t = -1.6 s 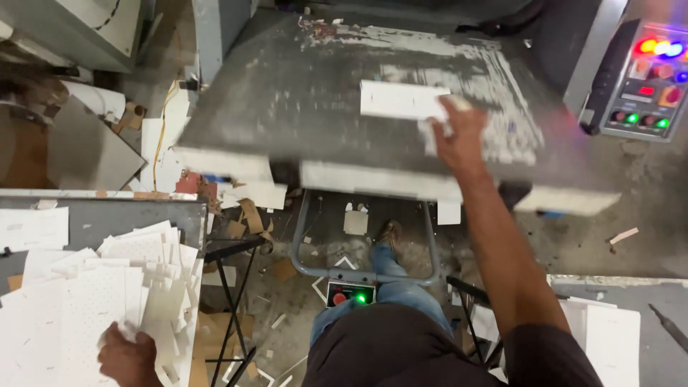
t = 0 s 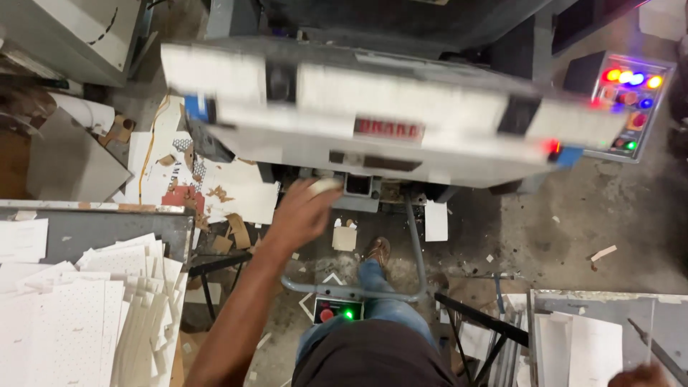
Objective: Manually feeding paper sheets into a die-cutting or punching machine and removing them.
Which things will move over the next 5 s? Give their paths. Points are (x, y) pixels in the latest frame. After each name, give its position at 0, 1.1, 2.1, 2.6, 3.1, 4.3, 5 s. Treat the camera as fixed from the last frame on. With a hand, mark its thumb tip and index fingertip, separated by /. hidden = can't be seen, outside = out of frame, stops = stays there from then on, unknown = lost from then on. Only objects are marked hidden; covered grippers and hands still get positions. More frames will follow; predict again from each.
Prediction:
white dotted paper sheet: hidden (305, 252) (98, 309) (98, 309) (98, 309) (98, 309) hidden
white dotted paper sheet: (650, 335) (379, 191) (390, 86) hidden hidden (355, 248) (125, 266)
white dotted paper sheet: hidden (590, 338) (590, 338) (591, 360) (592, 359) (382, 194) (373, 189)
left hand: (327, 207)/(339, 191) (287, 273)/(295, 259) (139, 318)/(125, 319) (195, 281)/(186, 270) (239, 262)/(233, 249) (342, 280)/(349, 257) (98, 324)/(104, 308)
right hand: (651, 351)/(655, 343) (385, 215)/(378, 203) (460, 171)/(468, 156) (557, 363)/(575, 371) (568, 363)/(570, 370) (385, 219)/(376, 205) (363, 218)/(366, 191)

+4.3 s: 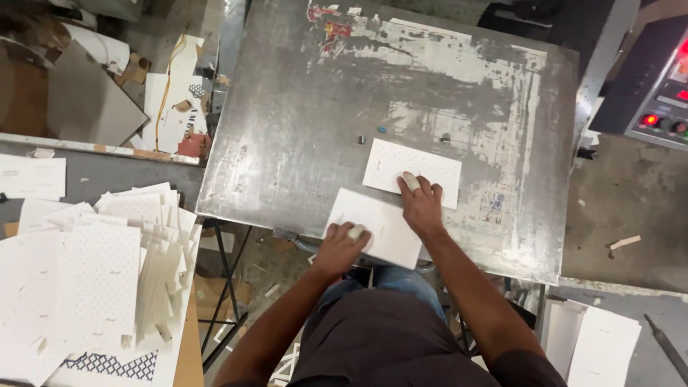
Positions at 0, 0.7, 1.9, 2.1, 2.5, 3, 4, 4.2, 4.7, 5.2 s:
white dotted paper sheet: (376, 227) (140, 230) (91, 271) (89, 277) (89, 277) (89, 277) (89, 277) (89, 277) hidden hidden
white dotted paper sheet: (413, 173) (403, 166) hidden hidden hidden (433, 94) (310, 218) (207, 211) (84, 287) (84, 271)
white dotted paper sheet: (604, 347) (604, 347) (604, 356) (601, 355) (609, 358) (605, 351) (408, 160) (405, 160) (409, 113) hidden
left hand: (358, 253)/(367, 231) (118, 272)/(123, 257) (131, 286)/(98, 302) (131, 268)/(93, 274) (205, 218)/(188, 204) (381, 171)/(392, 149) (279, 241)/(293, 224) (169, 244)/(179, 241) (125, 304)/(98, 302) (146, 264)/(134, 261)
right hand: (409, 196)/(402, 180) (387, 192)/(393, 164) (549, 342)/(594, 355) (576, 364)/(575, 368) (584, 359)/(582, 364) (579, 349)/(584, 352) (402, 184)/(396, 170) (399, 186)/(393, 171) (392, 137)/(403, 111) (529, 232)/(547, 225)

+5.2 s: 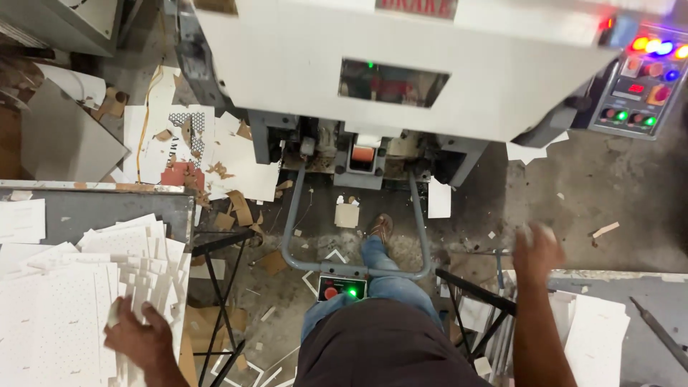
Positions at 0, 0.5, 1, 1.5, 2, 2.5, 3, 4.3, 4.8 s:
white dotted paper sheet: hidden hidden hidden (401, 153) (370, 235) (235, 233) (84, 327) (88, 317) (88, 317)
white dotted paper sheet: (597, 342) (615, 340) (608, 341) (592, 206) (398, 179) (389, 172) (394, 142) hidden (412, 62)
white dotted paper sheet: hidden hidden hidden hidden (600, 329) (600, 329) (600, 329) (605, 334) (662, 230)
left hand: (143, 306)/(130, 304) (219, 262)/(212, 251) (276, 227)/(277, 212) (390, 196)/(389, 166) (348, 260)/(357, 242) (214, 268)/(212, 254) (112, 349)/(99, 357) (250, 242)/(247, 230) (373, 171)/(384, 154)
right hand: (520, 233)/(535, 225) (580, 360)/(586, 365) (591, 370)/(593, 375) (595, 248)/(589, 244) (407, 204)/(399, 191) (399, 200)/(391, 183) (391, 163)/(399, 140) (598, 356)/(598, 368) (652, 286)/(648, 279)

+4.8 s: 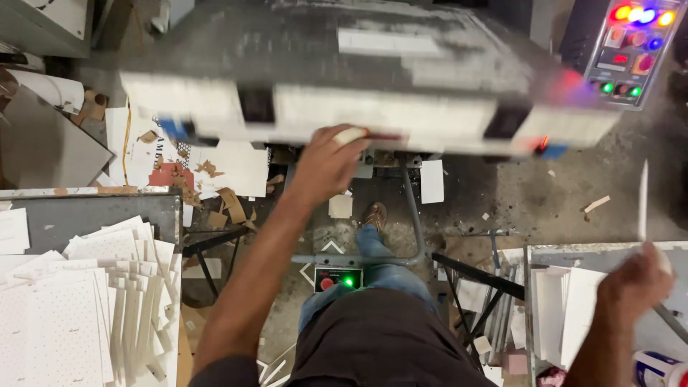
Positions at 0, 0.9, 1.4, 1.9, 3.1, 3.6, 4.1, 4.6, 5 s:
white dotted paper sheet: (389, 43) (333, 234) (57, 283) (70, 318) (59, 331) (59, 331) (59, 331) (59, 331) hidden
white dotted paper sheet: (644, 204) (373, 159) (371, 159) (394, 75) (394, 75) (394, 75) (358, 190) (296, 239) (41, 292)
white dotted paper sheet: hidden (586, 309) (586, 309) (586, 309) (596, 321) (650, 253) (401, 168) (374, 160) (374, 162)
left hand: (356, 159)/(366, 141) (314, 257)/(322, 244) (59, 346)/(67, 334) (111, 345)/(105, 353) (240, 238)/(237, 224) (350, 176)/(358, 159) (374, 242)/(365, 205) (284, 263)/(295, 246) (43, 351)/(49, 337)
right hand: (635, 259)/(632, 253) (388, 184)/(379, 172) (371, 187)/(375, 159) (422, 124)/(429, 104) (560, 329)/(563, 338) (637, 292)/(628, 292) (416, 192)/(403, 174) (383, 182)/(371, 168) (363, 181)/(370, 154)

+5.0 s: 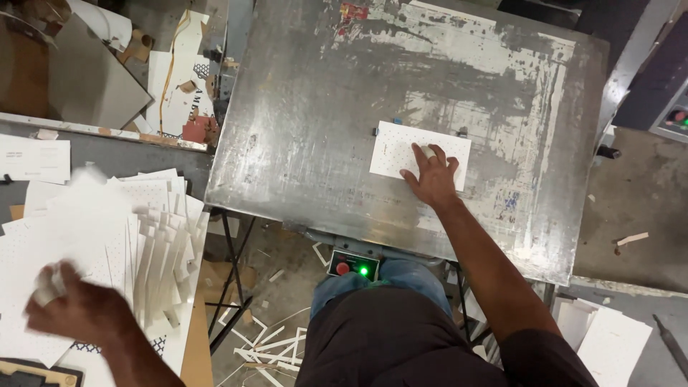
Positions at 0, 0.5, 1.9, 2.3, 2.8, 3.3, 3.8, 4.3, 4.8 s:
white dotted paper sheet: (86, 228) (90, 267) (99, 263) (99, 263) (99, 263) (99, 263) hidden hidden hidden
white dotted paper sheet: (420, 156) (446, 55) hidden (440, 108) (384, 209) (258, 201) (89, 260) stops
white dotted paper sheet: (615, 344) (615, 344) (601, 363) (634, 207) (425, 160) (419, 154) (427, 135) hidden hidden
left hand: (79, 279)/(86, 268) (128, 286)/(119, 292) (287, 185)/(289, 169) (419, 168)/(425, 139) (361, 246)/(372, 221) (222, 233)/(234, 217) (115, 295)/(113, 299) (118, 273)/(98, 270) (199, 224)/(191, 211)
right hand: (403, 173)/(417, 146) (523, 139)/(536, 121) (619, 386)/outside (632, 246)/(630, 243) (419, 185)/(414, 169) (411, 181)/(407, 162) (416, 151)/(424, 129) (576, 290)/(626, 292) (584, 370)/(580, 376)

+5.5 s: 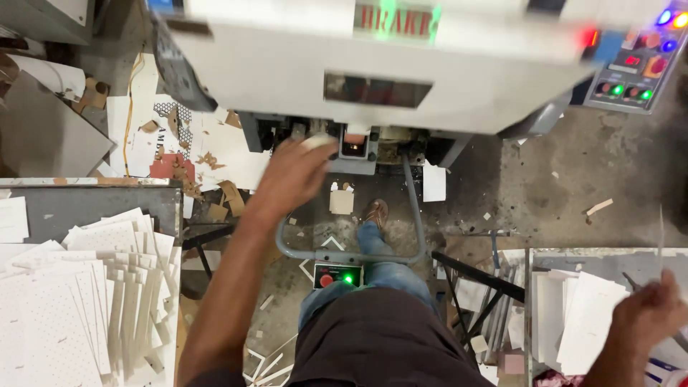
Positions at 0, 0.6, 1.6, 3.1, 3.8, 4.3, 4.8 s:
white dotted paper sheet: hidden (354, 168) (49, 266) (61, 318) stops
white dotted paper sheet: (660, 242) (406, 151) (373, 163) hidden (394, 64) (361, 197) (312, 242)
white dotted paper sheet: (591, 320) (591, 320) (591, 320) (595, 319) (500, 238) (402, 154) (374, 157)
left hand: (328, 168)/(337, 146) (381, 225)/(371, 188) (60, 322)/(70, 305) (182, 249)/(171, 236) (346, 168)/(355, 149) (373, 244)/(362, 205) (289, 258)/(301, 242)
right hand: (663, 285)/(652, 291) (417, 178)/(407, 160) (363, 179)/(373, 150) (571, 343)/(580, 353) (649, 298)/(665, 296) (420, 178)/(414, 169) (386, 184)/(378, 172)

